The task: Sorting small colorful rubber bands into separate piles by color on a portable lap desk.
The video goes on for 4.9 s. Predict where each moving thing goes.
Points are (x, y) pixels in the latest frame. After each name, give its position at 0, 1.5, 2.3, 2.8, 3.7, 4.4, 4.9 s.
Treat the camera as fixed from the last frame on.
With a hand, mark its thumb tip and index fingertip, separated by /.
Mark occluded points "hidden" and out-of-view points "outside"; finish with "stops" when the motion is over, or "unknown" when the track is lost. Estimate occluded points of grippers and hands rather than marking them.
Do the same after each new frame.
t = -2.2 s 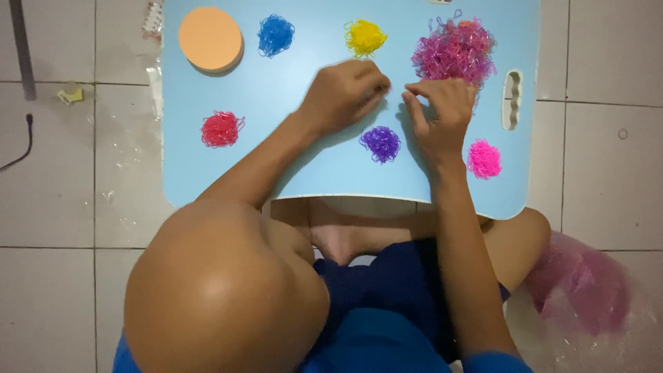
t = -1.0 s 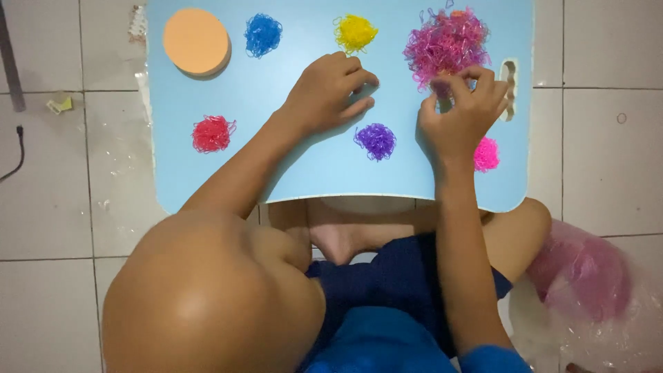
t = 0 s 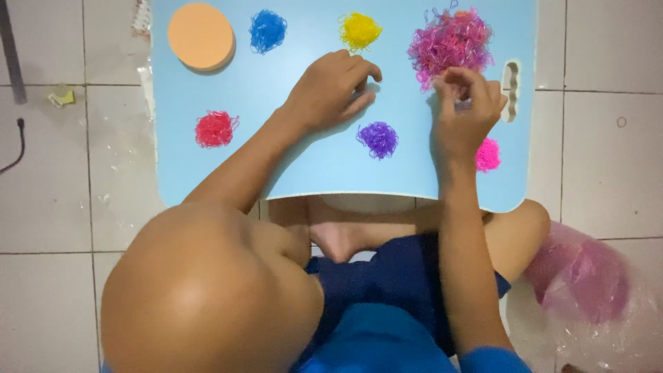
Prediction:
left hand: (367, 91)/(374, 77) (355, 49)/(366, 35) (388, 111)/(393, 109) (379, 97)/(384, 90) (370, 89)/(368, 73) (367, 95)/(371, 77) (371, 98)/(374, 93)
right hand: (439, 80)/(445, 73) (457, 96)/(446, 77) (419, 76)/(428, 71) (426, 77)/(425, 73) (424, 80)/(424, 75) (419, 86)/(418, 76) (389, 100)/(395, 86)

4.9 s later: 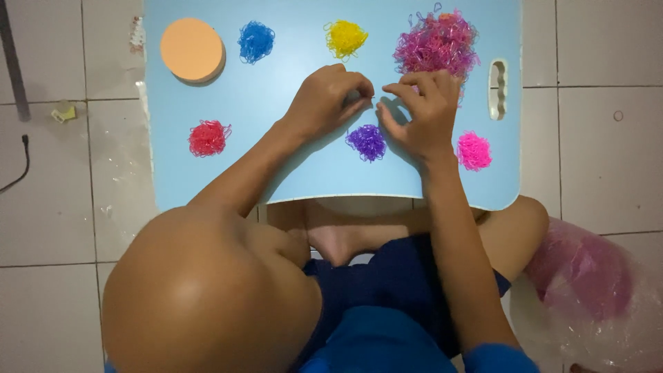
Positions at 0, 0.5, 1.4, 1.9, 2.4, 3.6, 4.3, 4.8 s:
yellow rubber band: hidden hidden hidden hidden hidden (388, 86) (383, 84) (358, 86)
left hand: (364, 101)/(367, 96) (368, 104)/(364, 98) (367, 103)/(368, 92) (367, 105)/(368, 94) (365, 105)/(367, 95) (366, 108)/(375, 88) (368, 105)/(381, 69) (357, 84)/(354, 79)
right hand: (381, 101)/(386, 87) (376, 103)/(379, 99) (436, 75)/(433, 70) (418, 80)/(419, 77) (426, 84)/(423, 81) (397, 87)/(399, 74) (390, 94)/(392, 80) (391, 93)/(392, 86)

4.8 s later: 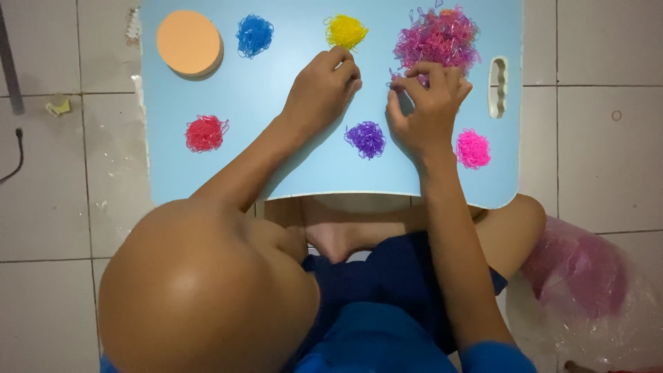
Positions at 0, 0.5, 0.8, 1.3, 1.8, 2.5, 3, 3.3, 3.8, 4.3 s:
yellow rubber band: (358, 82) (335, 39) hidden hidden hidden hidden hidden hidden hidden hidden
pink rubber band: hidden hidden hidden hidden hidden (410, 89) (483, 110) (482, 141) hidden hidden
left hand: (357, 79)/(355, 75) (333, 46)/(334, 32) (335, 58)/(337, 22) (354, 72)/(356, 59) (353, 75)/(356, 61) (355, 77)/(357, 64) stops
right hand: (391, 89)/(393, 82) (394, 89)/(397, 82) (440, 91)/(429, 72) (410, 99)/(402, 75) (406, 94)/(405, 90) (411, 90)/(413, 86) (485, 115)/(489, 113) (484, 150)/(486, 142) (451, 137)/(459, 126) (461, 133)/(467, 127)

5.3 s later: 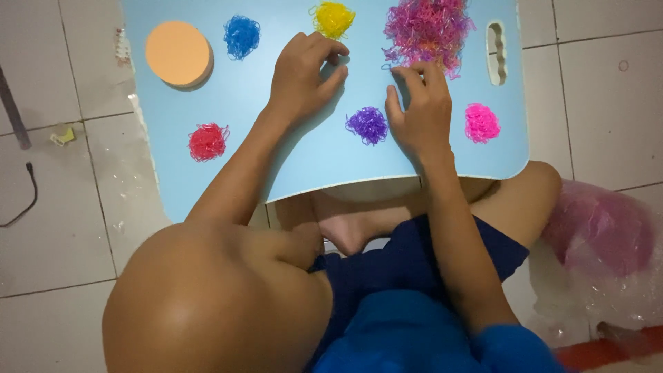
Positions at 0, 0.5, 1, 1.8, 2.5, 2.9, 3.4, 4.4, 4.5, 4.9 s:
purple rubber band: hidden hidden (396, 74) (384, 99) (349, 125) hidden hidden hidden hidden hidden
right hand: (393, 89)/(395, 70) (393, 90)/(400, 75) (400, 80)/(400, 74) (390, 104)/(383, 94) (354, 127)/(352, 124) (354, 146)/(363, 100) (339, 134)/(341, 109) (458, 88)/(461, 76) (462, 89)/(461, 79) (406, 83)/(409, 77)

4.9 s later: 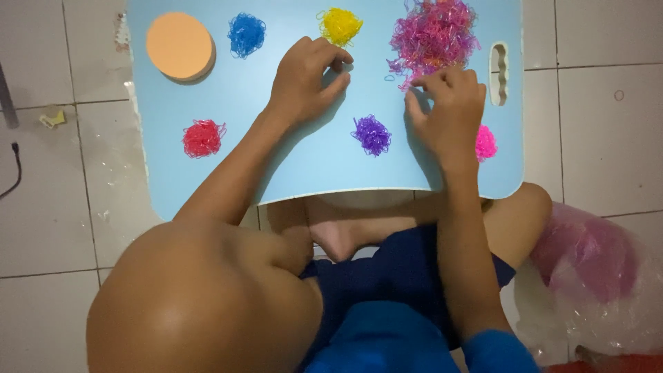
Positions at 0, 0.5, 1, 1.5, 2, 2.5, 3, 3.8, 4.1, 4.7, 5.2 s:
blue rubber band: (390, 78) (390, 78) (390, 78) (390, 78) (390, 78) (390, 78) (390, 78) (390, 78) (390, 78) (372, 61) hidden
red rubber band: hidden hidden (412, 82) (368, 88) (357, 71) (197, 62) (198, 108) hidden hidden hidden hidden
left hand: (347, 73)/(347, 65) (348, 73)/(348, 65) (348, 74)/(348, 64) (362, 85)/(359, 83) (355, 71)/(355, 67) (193, 65)/(186, 63) (191, 123)/(194, 107) (266, 127)/(267, 118) (341, 85)/(348, 75) (367, 58)/(366, 53) (223, 3)/(221, 0)
right hand: (412, 92)/(416, 85) (424, 90)/(426, 85) (413, 85)/(417, 81) (373, 91)/(376, 87) (385, 78)/(386, 79) (396, 74)/(388, 66) (405, 76)/(399, 59) (426, 68)/(426, 56) (404, 83)/(400, 75) (394, 85)/(392, 68) (400, 81)/(399, 71)

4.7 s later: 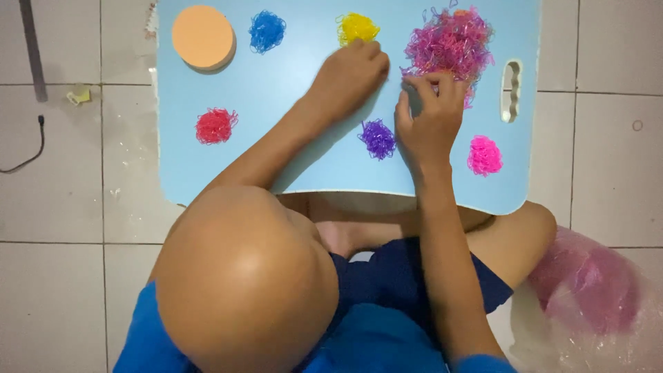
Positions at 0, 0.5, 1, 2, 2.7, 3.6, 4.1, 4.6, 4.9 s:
left hand: (381, 70)/(381, 65) (254, 8)/(253, 6) (360, 62)/(362, 55) (378, 93)/(408, 73) (379, 97)/(399, 75) (378, 96)/(402, 76) (392, 89)/(395, 74) (391, 89)/(393, 86) (391, 87)/(394, 75)
right hand: (406, 96)/(405, 80) (411, 93)/(411, 83) (437, 96)/(426, 83) (438, 88)/(439, 75) (457, 99)/(446, 84) (439, 82)/(439, 79) (400, 88)/(403, 83) (410, 86)/(412, 83) (399, 89)/(401, 84)

